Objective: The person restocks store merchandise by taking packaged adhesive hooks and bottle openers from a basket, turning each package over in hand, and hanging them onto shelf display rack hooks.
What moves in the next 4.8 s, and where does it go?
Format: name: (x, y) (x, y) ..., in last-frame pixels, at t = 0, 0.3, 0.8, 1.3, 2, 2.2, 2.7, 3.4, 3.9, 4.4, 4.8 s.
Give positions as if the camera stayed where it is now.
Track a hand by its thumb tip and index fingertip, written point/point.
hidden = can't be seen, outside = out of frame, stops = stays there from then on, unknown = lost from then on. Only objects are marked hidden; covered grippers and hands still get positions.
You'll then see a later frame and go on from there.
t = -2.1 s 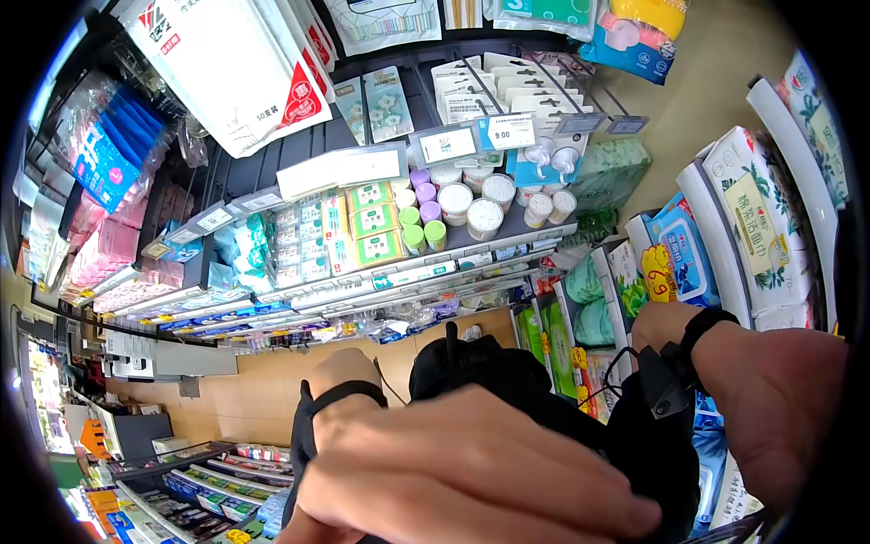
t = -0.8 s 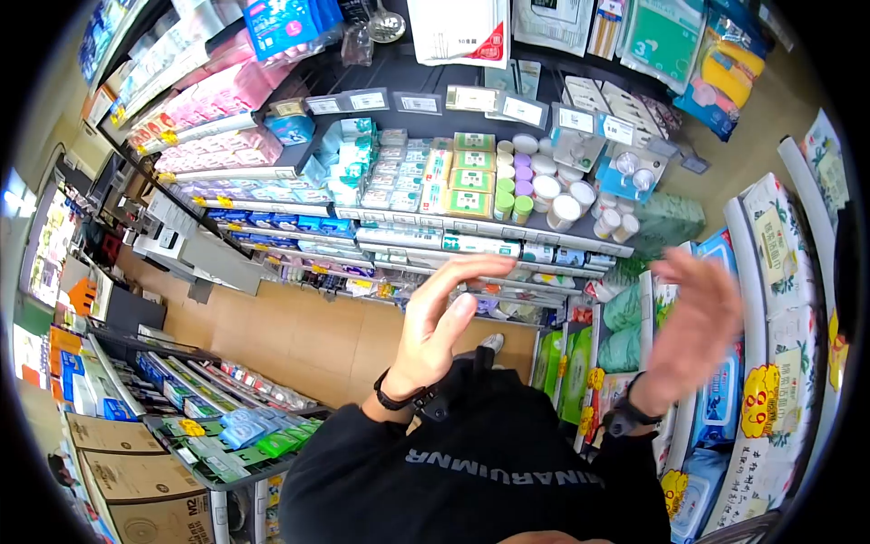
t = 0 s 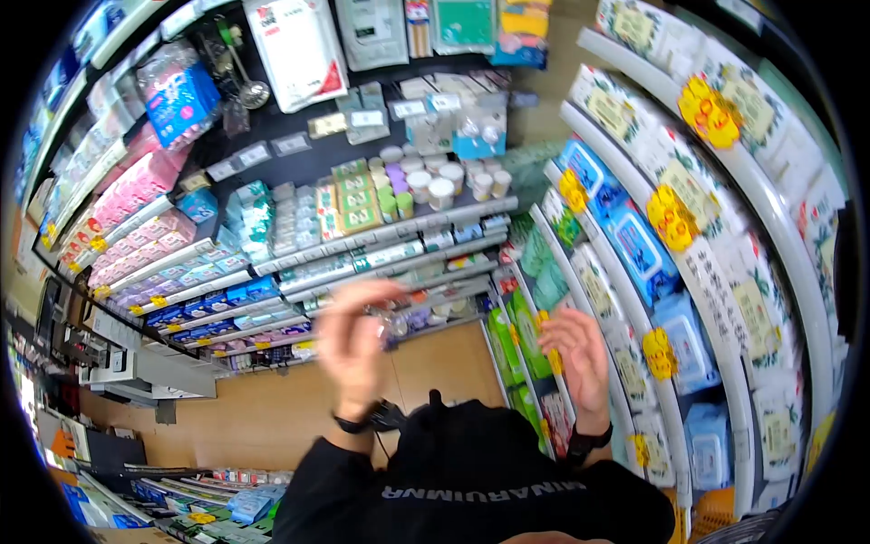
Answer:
packaged orange corkscrew bottle opener: hidden hidden hidden hidden (690, 517) (690, 517) (690, 517) (692, 517) (693, 518) (714, 513) (738, 527)
right hand: (572, 348)/(563, 309) (630, 442)/(659, 382) (599, 528)/(631, 479) outside outside outside outside outside outside outside outside/(732, 539)

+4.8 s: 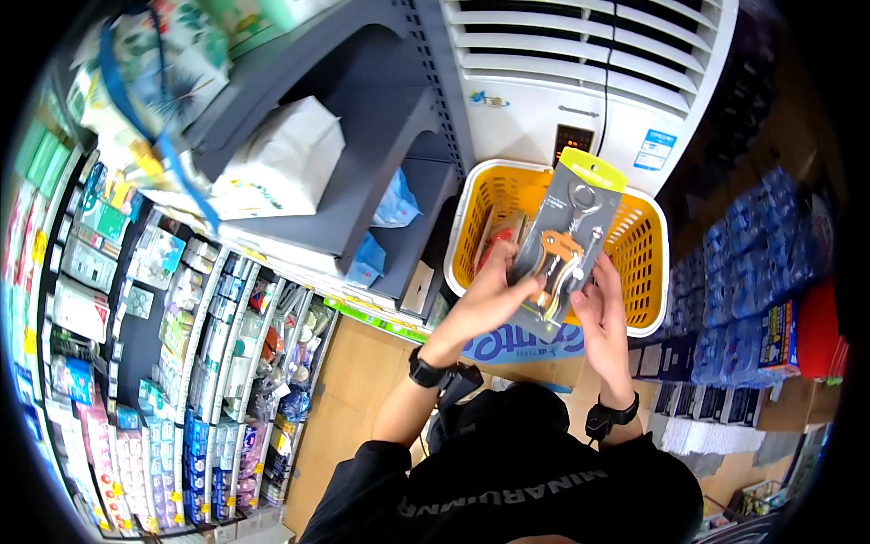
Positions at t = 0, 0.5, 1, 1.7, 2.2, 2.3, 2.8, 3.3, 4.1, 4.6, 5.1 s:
packaged orange corkscrew bottle opener: (568, 235) (473, 315) (317, 392) (203, 449) (205, 440) (206, 433) (211, 414) (215, 409) (214, 422) (214, 420) (219, 425)
left hand: (539, 280)/(527, 255) (440, 360)/(449, 343) (317, 434)/(329, 422) (217, 470)/(223, 458) (210, 450)/(219, 427) (217, 441)/(221, 425) (217, 435)/(215, 429) (218, 431)/(217, 424) (222, 446)/(221, 438) (225, 443)/(223, 434) (226, 434)/(232, 414)
right hand: (575, 295)/(595, 253) (496, 366)/(508, 307) (358, 426)/(337, 376) (223, 470)/(199, 427) (218, 448)/(198, 429) (215, 441)/(199, 424) (225, 412)/(220, 401) (228, 406)/(223, 396) (227, 421)/(222, 411) (226, 427)/(212, 392) (228, 450)/(214, 411)

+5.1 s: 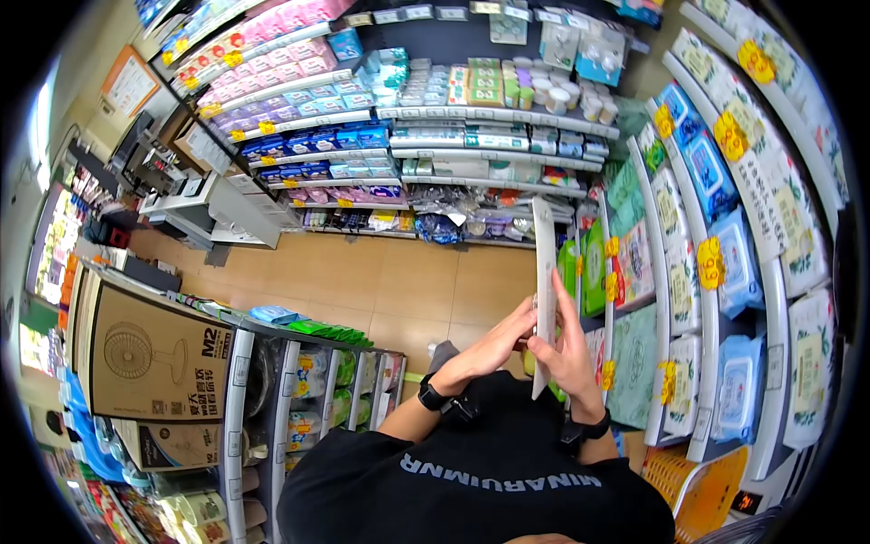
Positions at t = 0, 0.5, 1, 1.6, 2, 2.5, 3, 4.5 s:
packaged orange corkscrew bottle opener: (544, 295) (512, 271) (457, 207) (394, 72) (402, 61) (404, 56) (407, 55) (418, 40)
left hand: (535, 312)/(544, 290) (496, 304)/(483, 273) (441, 222)/(430, 208) (378, 58)/(378, 58) (390, 34)/(391, 36) (395, 26)/(396, 26) (396, 30)/(394, 27) (402, 36)/(381, 28)
right hand: (529, 341)/(556, 276) (537, 302)/(529, 286) (478, 216)/(477, 198) (395, 83)/(408, 71) (403, 72)/(416, 60) (406, 69)/(420, 56) (408, 64)/(422, 54) (416, 39)/(425, 29)

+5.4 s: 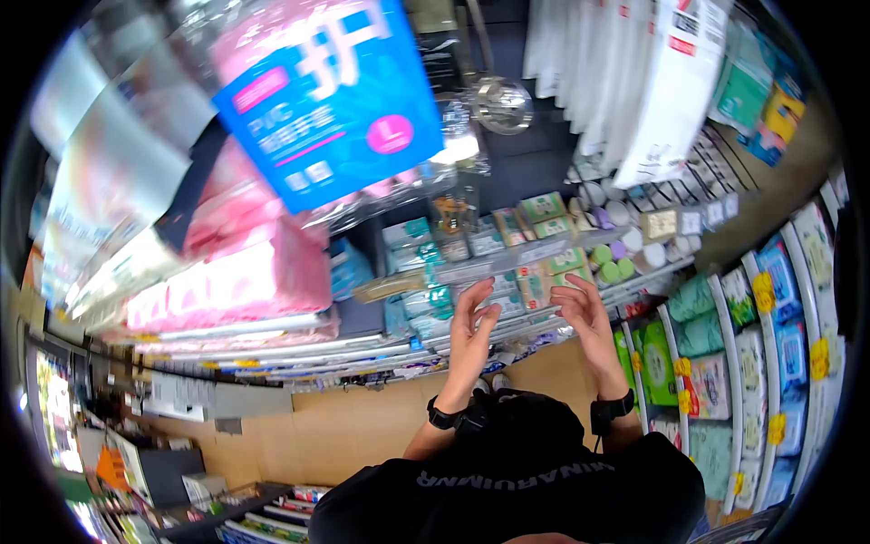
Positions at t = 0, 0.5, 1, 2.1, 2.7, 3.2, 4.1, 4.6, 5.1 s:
left hand: (497, 308)/(489, 284) (628, 360)/(635, 340) (708, 472)/(716, 459) unknown
right hand: (563, 310)/(568, 277) (666, 391)/(682, 365) (707, 507)/(724, 492) unknown

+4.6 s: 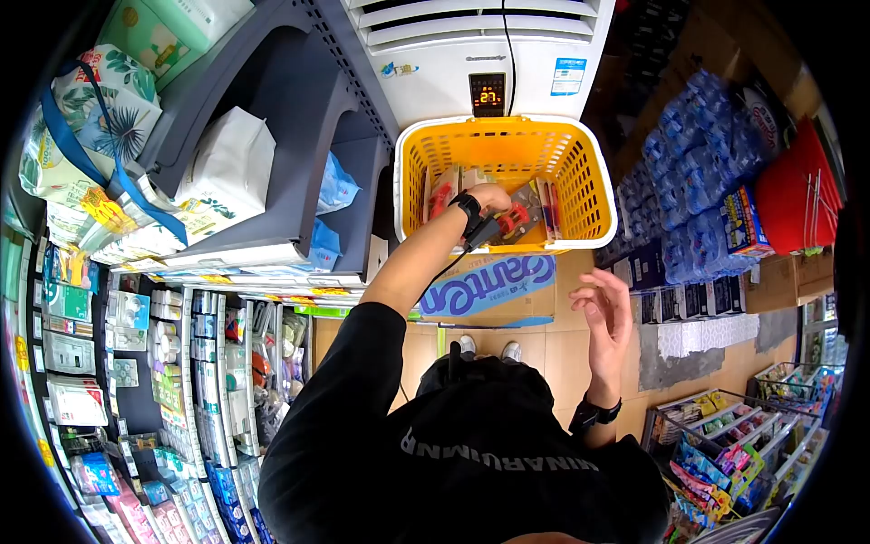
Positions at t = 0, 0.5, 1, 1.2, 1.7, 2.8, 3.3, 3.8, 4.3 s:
packaged red corkscrew bottle opener: (513, 218) (519, 214) (511, 202) (505, 196) (489, 177) (517, 240) (534, 241) (532, 248) (520, 255)
left hand: (510, 209)/(496, 205) (500, 211)/(491, 210) (493, 197)/(488, 199) (482, 195)/(481, 195) (464, 210)/(465, 202) (480, 280)/(489, 263) (495, 272)/(505, 258) (516, 287)/(533, 267) (498, 284)/(482, 266)
right hand: (588, 303)/(596, 271) (597, 307)/(604, 277) (584, 304)/(589, 272) (568, 299)/(572, 266) (546, 272)/(547, 240) (523, 296)/(562, 226) (521, 304)/(552, 236) (518, 313)/(552, 238) (548, 310)/(559, 244)

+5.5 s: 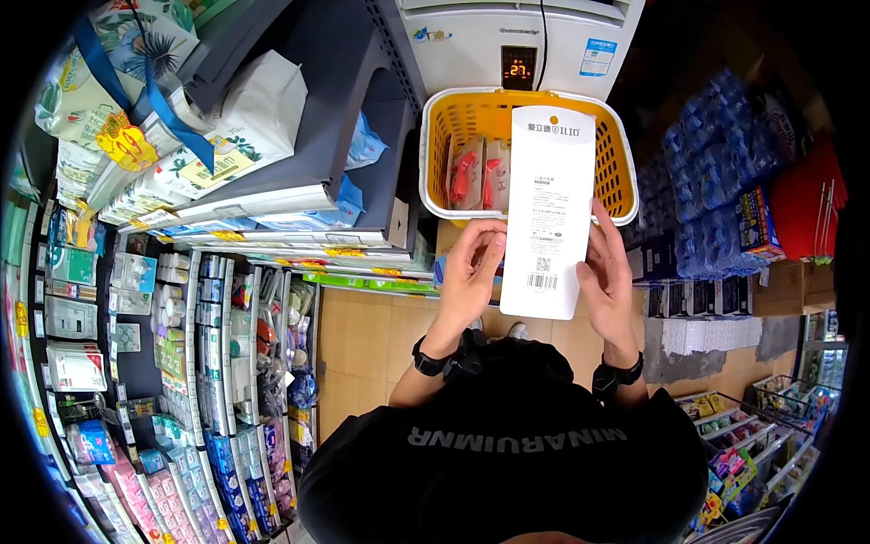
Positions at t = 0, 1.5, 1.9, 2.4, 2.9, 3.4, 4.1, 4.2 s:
packaged red corkscrew bottle opener: (548, 214) (559, 229) (574, 235) (546, 274) (383, 364) (257, 452) (212, 462) (202, 458)
left hand: (504, 238)/(507, 231) (553, 263)/(538, 225) (542, 264)/(536, 241) (527, 307)/(513, 299) (381, 398)/(370, 389) (272, 474)/(267, 469) (221, 476)/(223, 475) (208, 472)/(210, 471)
right hand: (583, 267)/(595, 205) (581, 286)/(587, 230) (607, 275)/(608, 239) (586, 300)/(581, 264) (424, 392)/(412, 343) (287, 469)/(262, 432) (227, 466)/(210, 445) (215, 460)/(199, 441)

